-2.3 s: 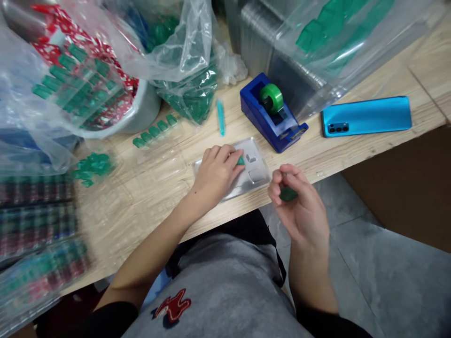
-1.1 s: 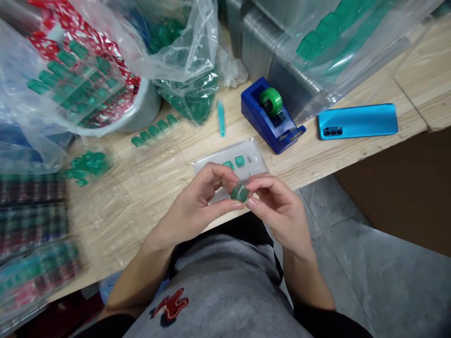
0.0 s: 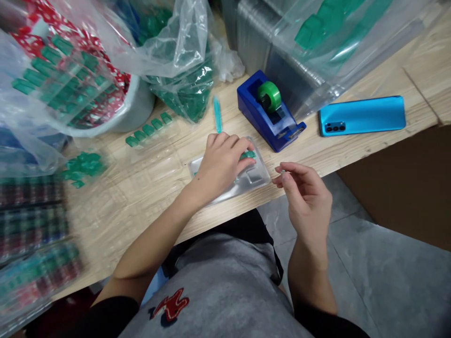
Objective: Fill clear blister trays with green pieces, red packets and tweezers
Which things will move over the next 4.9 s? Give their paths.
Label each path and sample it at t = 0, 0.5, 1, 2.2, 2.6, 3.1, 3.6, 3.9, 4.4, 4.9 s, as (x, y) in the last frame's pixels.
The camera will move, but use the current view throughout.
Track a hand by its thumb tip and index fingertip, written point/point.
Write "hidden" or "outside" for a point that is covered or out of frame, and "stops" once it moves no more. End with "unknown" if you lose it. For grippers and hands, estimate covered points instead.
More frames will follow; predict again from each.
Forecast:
left hand: (253, 159)/(253, 153) (234, 175)/(240, 169) (218, 197)/(223, 199) (42, 169)/(46, 172) (94, 157)/(104, 156) (212, 179)/(216, 172) (248, 196)/(260, 190) (241, 187)/(254, 172) (69, 206)/(112, 191) outside
right hand: (283, 172)/(279, 166) (287, 175)/(289, 172) (274, 173)/(259, 173) (251, 153)/(245, 155) (254, 158)/(244, 158) (264, 168)/(258, 154) (275, 182)/(270, 171) unknown

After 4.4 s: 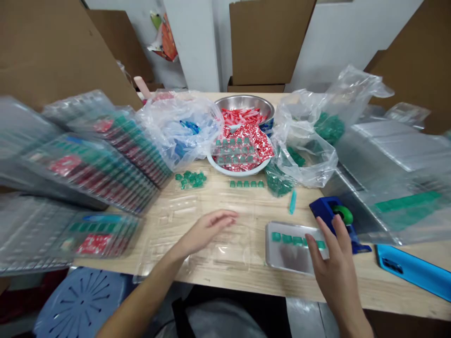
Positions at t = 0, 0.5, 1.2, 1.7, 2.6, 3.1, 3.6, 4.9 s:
bunch of red patterned packets: hidden hidden hidden (249, 118) (248, 263) (260, 282) (252, 274) outside
left hand: (232, 218)/(238, 219) (252, 128)/(249, 129) (253, 132)/(249, 132) (251, 115)/(248, 116) (230, 247)/(232, 248) (234, 211)/(237, 210) (236, 264)/(236, 266) unknown
right hand: (311, 235)/(317, 216) (297, 231)/(291, 217) (303, 233)/(299, 224) (310, 241)/(307, 232) (246, 267)/(245, 255) (254, 280)/(249, 278) (251, 275)/(243, 273) outside/(292, 329)

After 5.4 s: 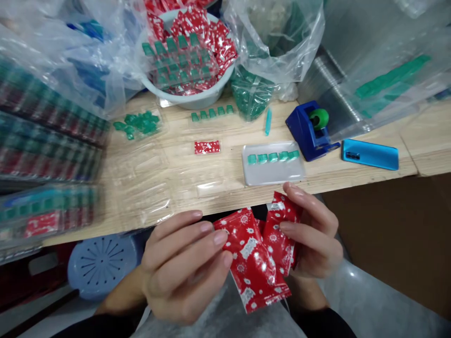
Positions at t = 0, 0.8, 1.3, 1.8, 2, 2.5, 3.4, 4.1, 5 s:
bunch of red patterned packets: (280, 235) (273, 204) (277, 201) (280, 203) (282, 203) (282, 200) (283, 205) (292, 205) (259, 168)
red patterned packet: hidden (208, 190) (217, 192) (222, 197) (197, 192) (157, 226) (238, 243) (236, 194) (240, 167)
right hand: (273, 228)/(269, 226) (270, 215)/(254, 208) (273, 215)/(260, 193) (271, 222)/(259, 195) (272, 220)/(262, 197) (268, 217)/(271, 181) (285, 216)/(268, 199) (277, 208)/(268, 201) (249, 172)/(250, 168)

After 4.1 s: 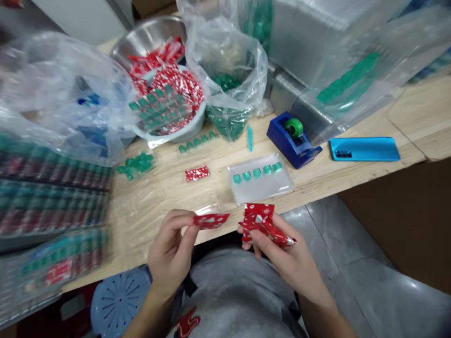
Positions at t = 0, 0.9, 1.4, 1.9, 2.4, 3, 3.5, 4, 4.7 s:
bunch of red patterned packets: (264, 225) (228, 195) (222, 209) (195, 203) (179, 197) (183, 264) (183, 255) (183, 246) (169, 232)
red patterned packet: (211, 221) (207, 195) (192, 205) hidden hidden hidden hidden hidden hidden
left hand: (194, 224)/(198, 225) (201, 204)/(203, 185) (211, 205)/(216, 207) (190, 187)/(187, 193) (177, 184)/(180, 192) (140, 261)/(157, 263) (178, 249)/(180, 255) (177, 243)/(180, 247) (154, 232)/(161, 238)
right hand: (247, 231)/(240, 224) (212, 200)/(218, 193) (201, 234)/(213, 179) unknown

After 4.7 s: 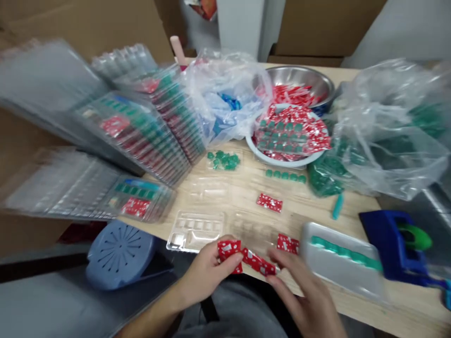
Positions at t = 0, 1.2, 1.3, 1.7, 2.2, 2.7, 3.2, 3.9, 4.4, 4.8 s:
bunch of red patterned packets: (241, 256) (265, 225) (262, 223) (237, 157) (235, 146) (241, 147) (236, 147) stops
bunch of red patterned packets: hidden hidden hidden hidden hidden hidden hidden (311, 125) (346, 77) (295, 195)
left hand: (242, 253)/(238, 260) (266, 217)/(262, 218) (269, 215)/(266, 216) (239, 144)/(238, 148) (235, 138)/(229, 136) (242, 141)/(238, 141) (249, 130)/(246, 129) (258, 141)/(258, 128) (258, 136)/(257, 126) (293, 192)/(278, 175)
right hand: (278, 274)/(272, 256) (275, 220)/(274, 209) (270, 216)/(269, 206) (288, 212)/(283, 204) (310, 210)/(301, 203) (307, 149)/(304, 150) (302, 152)/(309, 124) (302, 139)/(306, 133) (347, 90)/(339, 80) (292, 197)/(286, 182)

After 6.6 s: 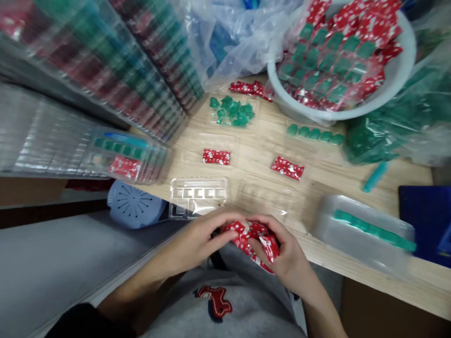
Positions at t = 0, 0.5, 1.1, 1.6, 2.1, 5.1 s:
bunch of red patterned packets: (256, 240) (270, 232) (297, 220) (364, 250) (351, 214) hidden
red patterned packet: (235, 230) (213, 203) stops
red patterned packet: hidden hidden (272, 230) (280, 219) (292, 222) (307, 236)
left hand: (236, 233)/(245, 224) (201, 201)/(204, 193) (264, 231)/(264, 235) (277, 228)/(276, 225) (275, 232)/(275, 233) outside
right hand: (245, 240)/(244, 220) (256, 218)/(257, 210) (283, 212)/(286, 196) (347, 233)/(356, 218) (354, 195)/(341, 188) (421, 248)/(403, 223)

